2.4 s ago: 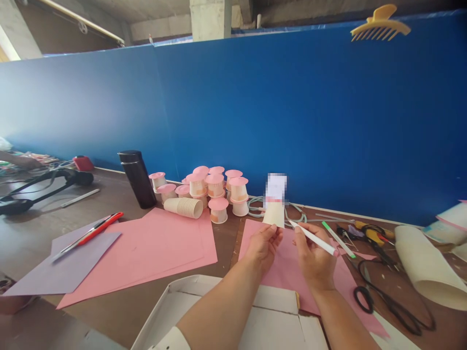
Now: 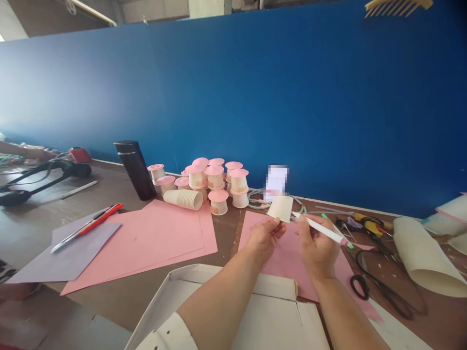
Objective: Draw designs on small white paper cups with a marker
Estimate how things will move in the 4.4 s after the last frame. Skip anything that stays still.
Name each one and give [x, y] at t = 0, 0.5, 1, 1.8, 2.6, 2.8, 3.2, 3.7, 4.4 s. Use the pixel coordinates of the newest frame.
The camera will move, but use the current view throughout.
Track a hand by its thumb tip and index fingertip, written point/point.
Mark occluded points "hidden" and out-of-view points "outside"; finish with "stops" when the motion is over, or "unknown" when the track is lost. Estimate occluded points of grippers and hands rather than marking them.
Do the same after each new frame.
white marker with pink end: [321, 229] [317, 229] [315, 227] [318, 227] [313, 227] [314, 226] [320, 227] [312, 225] [319, 227]

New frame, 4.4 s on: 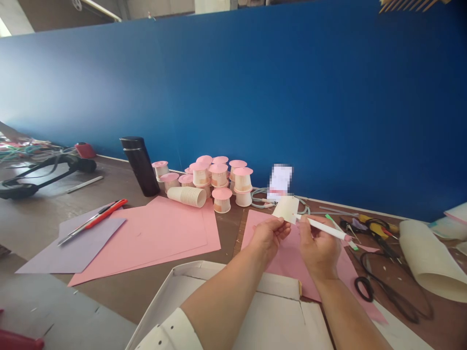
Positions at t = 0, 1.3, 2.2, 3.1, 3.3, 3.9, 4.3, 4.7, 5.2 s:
white marker with pink end: [324, 227] [318, 225] [319, 225] [322, 227] [322, 227] [316, 225] [314, 224] [321, 226] [316, 224]
left hand: [283, 218]/[284, 219] [282, 219]/[284, 219] [282, 218]/[283, 218] [285, 218]/[286, 219] [289, 219]/[288, 220] [290, 219]/[289, 222] [291, 220]/[290, 223] stops

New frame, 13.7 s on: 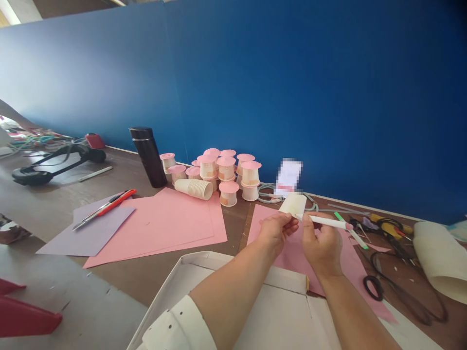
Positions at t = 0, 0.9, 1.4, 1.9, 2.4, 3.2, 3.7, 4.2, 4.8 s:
white marker with pink end: [325, 222] [330, 222] [328, 220] [327, 220] [325, 220] [330, 218] [326, 223] [338, 224] [335, 223]

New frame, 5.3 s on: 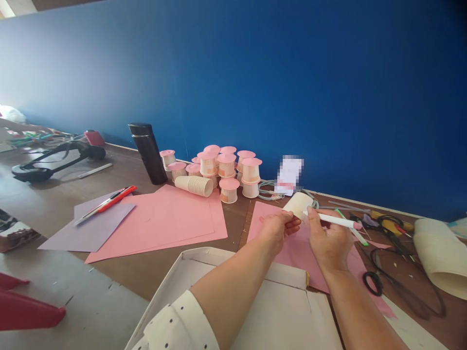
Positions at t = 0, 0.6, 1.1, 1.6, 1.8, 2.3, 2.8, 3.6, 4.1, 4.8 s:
small white paper cup: [298, 205] [292, 196] [293, 194] [293, 194] [292, 194] [292, 197] [293, 199] [293, 200] [293, 200] [295, 204]
white marker with pink end: [333, 220] [342, 224] [326, 222] [319, 221] [319, 220] [318, 219] [320, 219] [318, 218] [319, 218] [336, 220]
right hand: [311, 209]/[314, 212] [320, 211]/[322, 205] [306, 213]/[307, 209] [302, 213]/[303, 208] [301, 213]/[302, 208] [301, 213]/[301, 210] [301, 213]/[302, 210] [301, 213]/[301, 211] [302, 213]/[302, 211] [315, 212]/[315, 209]

